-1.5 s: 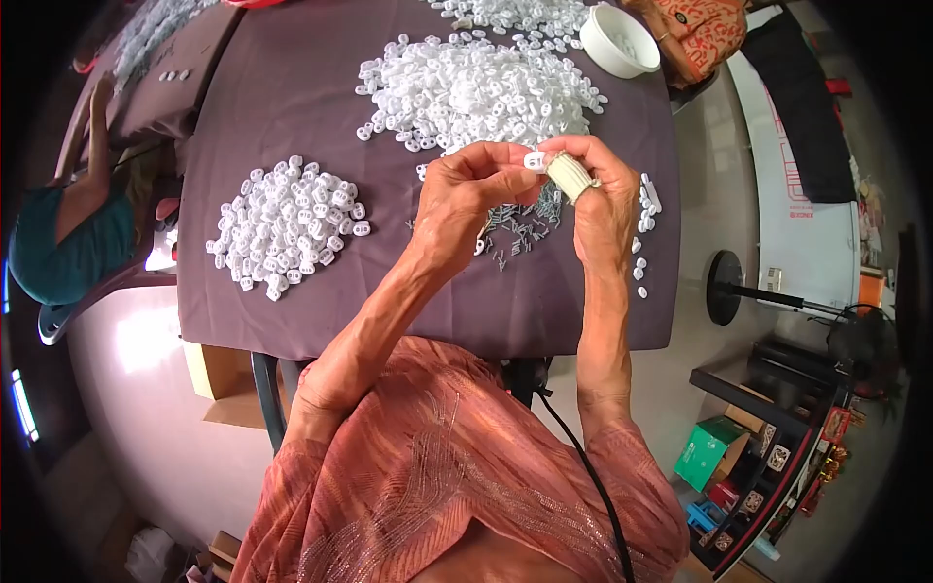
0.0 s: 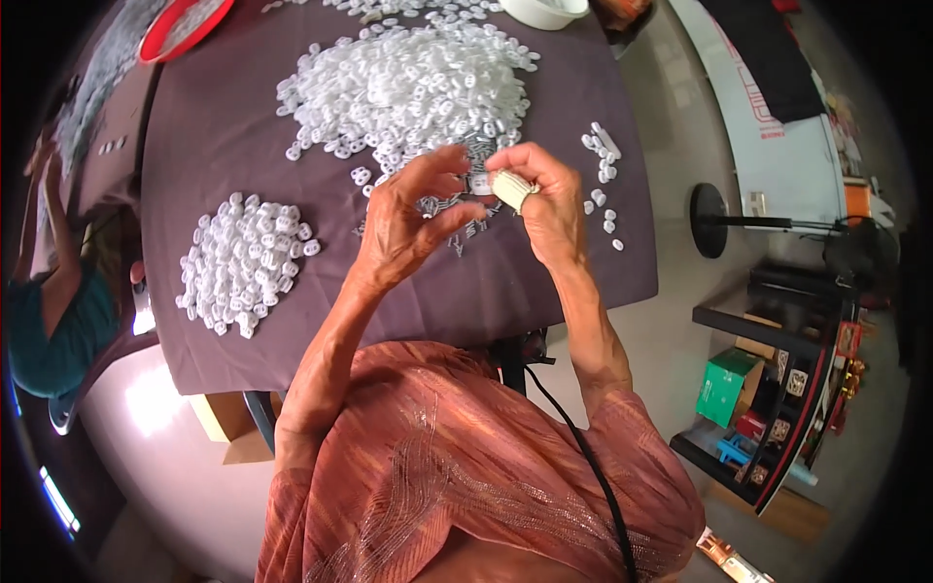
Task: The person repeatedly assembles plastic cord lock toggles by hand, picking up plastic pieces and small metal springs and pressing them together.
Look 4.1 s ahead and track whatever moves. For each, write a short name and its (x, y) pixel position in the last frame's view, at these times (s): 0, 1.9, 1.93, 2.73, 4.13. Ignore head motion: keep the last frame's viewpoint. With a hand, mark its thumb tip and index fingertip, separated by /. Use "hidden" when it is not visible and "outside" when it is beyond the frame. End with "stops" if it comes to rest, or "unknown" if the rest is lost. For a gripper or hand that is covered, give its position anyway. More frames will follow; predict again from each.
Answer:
left hand: (479, 209)/(464, 155) (332, 171)/(336, 174) (332, 171)/(338, 174) (325, 154)/(334, 154) (415, 122)/(404, 120)
right hand: (503, 181)/(492, 168) (419, 224)/(414, 222) (418, 225)/(415, 223) (421, 224)/(420, 225) (455, 120)/(438, 98)

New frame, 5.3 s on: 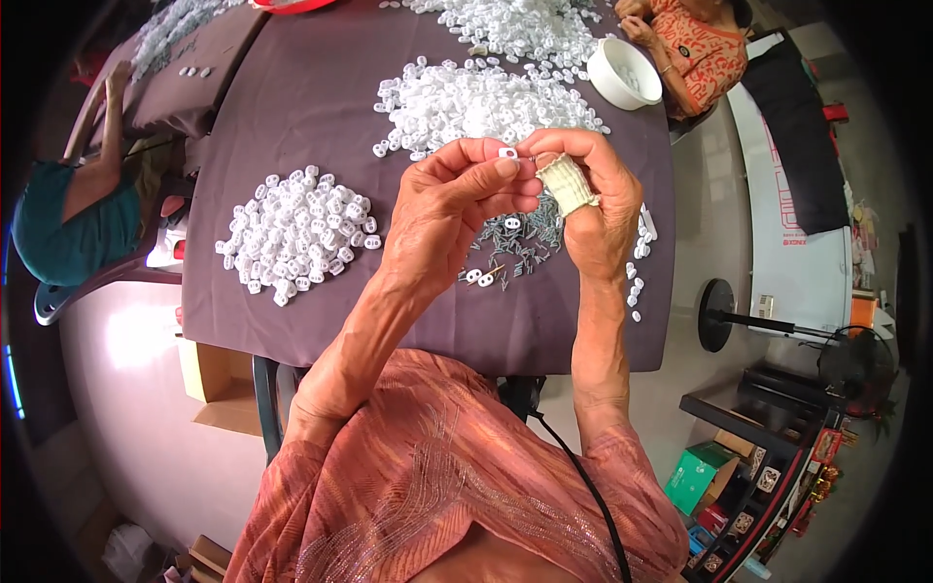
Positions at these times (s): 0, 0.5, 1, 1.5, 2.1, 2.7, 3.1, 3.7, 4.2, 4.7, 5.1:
left hand: (507, 159)/(517, 155) (509, 158)/(515, 157) (510, 160)/(514, 156) (510, 165)/(512, 157) (512, 166)/(519, 154) (515, 168)/(518, 160) (517, 169)/(519, 159) (511, 168)/(510, 159) (505, 161)/(508, 155) (501, 166)/(497, 163) (492, 164)/(492, 169)
right hand: (556, 172)/(539, 152) (548, 165)/(538, 150) (547, 169)/(533, 150) (553, 168)/(541, 153) (564, 176)/(548, 156) (554, 174)/(544, 158) (548, 172)/(543, 159) (542, 179)/(529, 159) (541, 165)/(531, 151) (519, 162)/(511, 155) (515, 166)/(502, 155)

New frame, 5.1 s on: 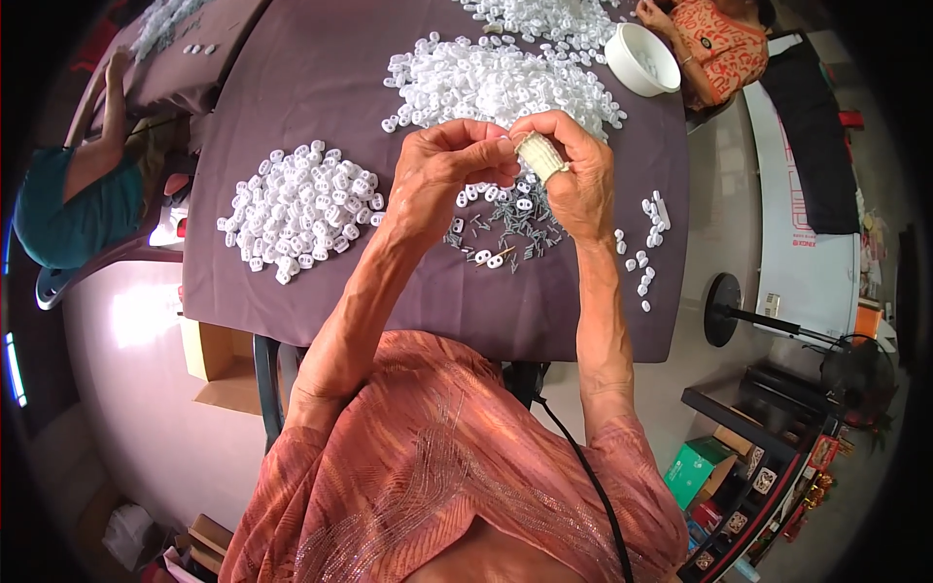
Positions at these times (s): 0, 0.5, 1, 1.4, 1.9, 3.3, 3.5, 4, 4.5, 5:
small white plastic cord lock plunger: (504, 138) (447, 94) (472, 112) (502, 127) (478, 114) (520, 109) (520, 110) (519, 110) (515, 117) (515, 119)
white oval plastic cord lock housing: hidden hidden hidden (523, 133) (511, 121) (551, 96) (550, 96) (549, 99) (541, 104) (539, 107)
left hand: (506, 141)/(505, 147) (450, 99)/(452, 94) (476, 115)/(477, 111) (502, 131)/(505, 127) (485, 114)/(489, 110) (531, 116)/(536, 117) (532, 116)/(534, 115) (534, 118)/(534, 114) (527, 124)/(532, 128) (527, 127)/(529, 126)
right hand: (529, 145)/(517, 133) (542, 200)/(534, 189) (539, 204)/(531, 192) (546, 150)/(541, 128) (524, 137)/(525, 111) (579, 116)/(571, 83) (579, 121)/(566, 84) (577, 122)/(564, 89) (569, 127)/(558, 92) (570, 129)/(555, 95)

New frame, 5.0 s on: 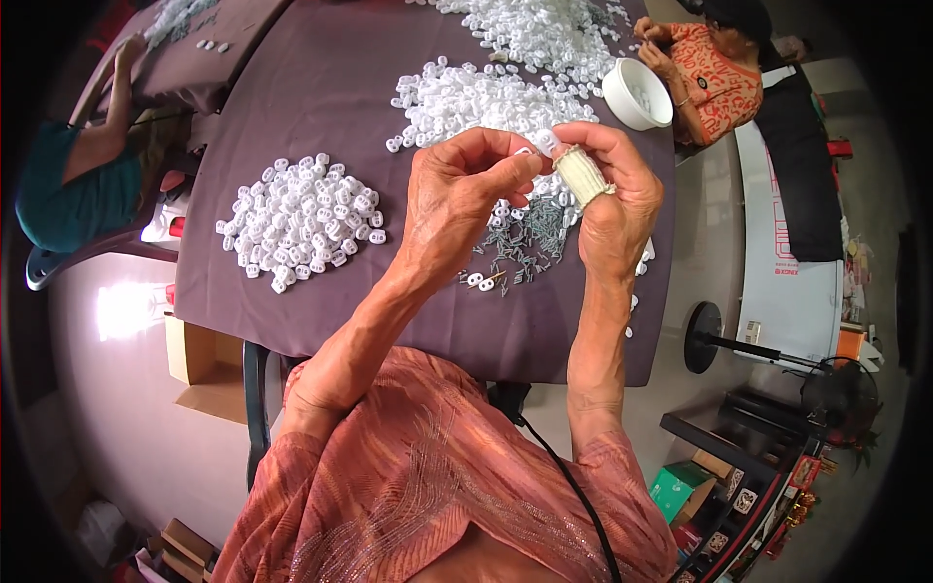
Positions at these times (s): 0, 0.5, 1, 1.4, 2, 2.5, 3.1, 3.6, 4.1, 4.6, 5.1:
small white plastic cord lock plunger: (523, 152) (530, 152) (530, 156) (526, 157) hidden hidden hidden hidden (524, 165) (531, 170) (531, 171)
white oval plastic cord lock housing: (547, 141) (546, 145) (539, 150) (534, 152) (534, 156) (535, 162) stops
left hand: (535, 160)/(535, 158) (541, 160)/(536, 157) (529, 160)/(529, 154) (521, 159)/(522, 155) (515, 142)/(521, 158) (517, 144)/(523, 159) (514, 149)/(522, 162) (513, 149)/(520, 167) (519, 160)/(523, 170) stops
right hand: (572, 164)/(563, 132) (566, 161)/(561, 137) (567, 169)/(553, 142) (563, 168)/(544, 144) (533, 180)/(537, 138) (537, 184)/(541, 147) (533, 186)/(538, 149) (534, 185)/(537, 146) (553, 169)/(538, 152) (558, 170)/(546, 151) (551, 175)/(543, 155)

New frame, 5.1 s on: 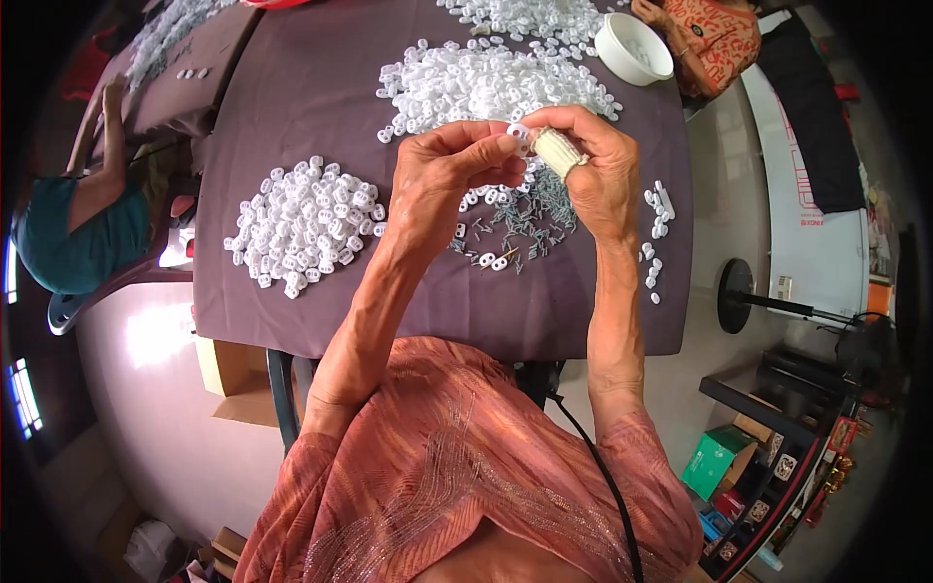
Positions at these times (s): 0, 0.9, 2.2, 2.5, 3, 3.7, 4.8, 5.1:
white oval plastic cord lock housing: (519, 136) (517, 137) (528, 150) stops
left hand: (507, 135)/(513, 135) (499, 128)/(508, 137) (511, 139)/(518, 148) (512, 143)/(520, 153) (514, 144)/(523, 155) (513, 144)/(520, 151) (518, 146)/(525, 154) (508, 140)/(518, 150)
right hand: (541, 143)/(529, 123) (522, 158)/(522, 121) (548, 161)/(534, 136) (545, 164)/(534, 145) (540, 167)/(537, 148) stops

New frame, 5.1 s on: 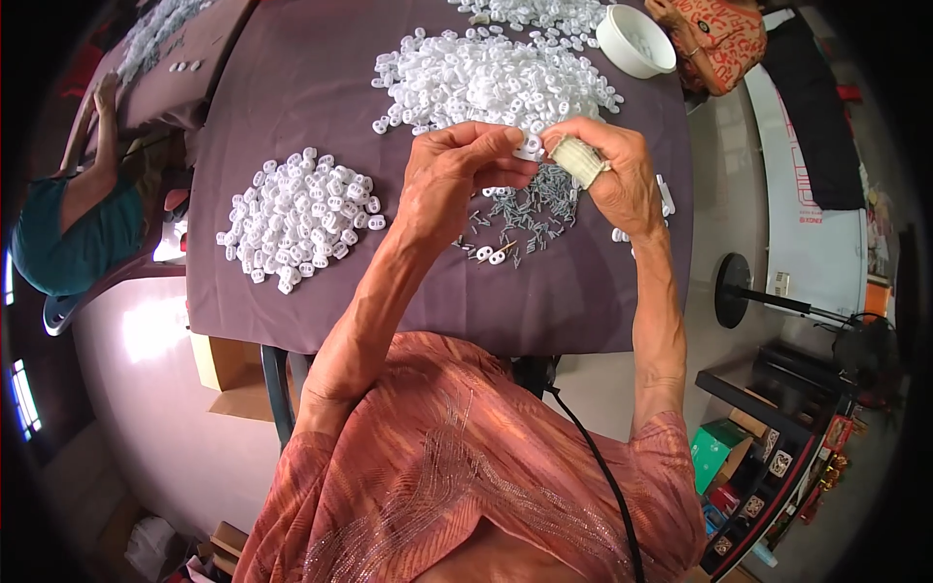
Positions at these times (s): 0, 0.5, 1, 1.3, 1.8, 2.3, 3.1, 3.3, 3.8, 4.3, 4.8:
small white plastic cord lock plunger: (522, 147) (531, 146) (527, 131) (512, 148) (522, 147) (519, 140) (515, 128) (507, 124) (508, 132) (522, 137) (509, 129)
white oval plastic cord lock housing: (532, 146) (539, 146) (535, 130) (504, 116) (510, 119) (509, 116) (560, 123) (532, 141) (548, 120) (534, 110) (540, 138)
left hand: (510, 132)/(520, 142) (520, 136)/(527, 144) (519, 133)/(524, 131) (494, 116)/(504, 120) (499, 122)/(509, 124) (508, 126)/(508, 121) (509, 127)/(508, 116) (501, 125)/(499, 106) (513, 141)/(506, 115) (514, 140)/(516, 123) (513, 136)/(504, 110)
right hand: (546, 157)/(544, 140) (563, 149)/(551, 147) (543, 155)/(539, 139) (542, 162)/(527, 148) (544, 162)/(533, 149) (547, 152)/(537, 140) (571, 137)/(553, 120) (564, 157)/(550, 138) (570, 133)/(557, 117) (554, 124)/(546, 110) (560, 148)/(550, 132)

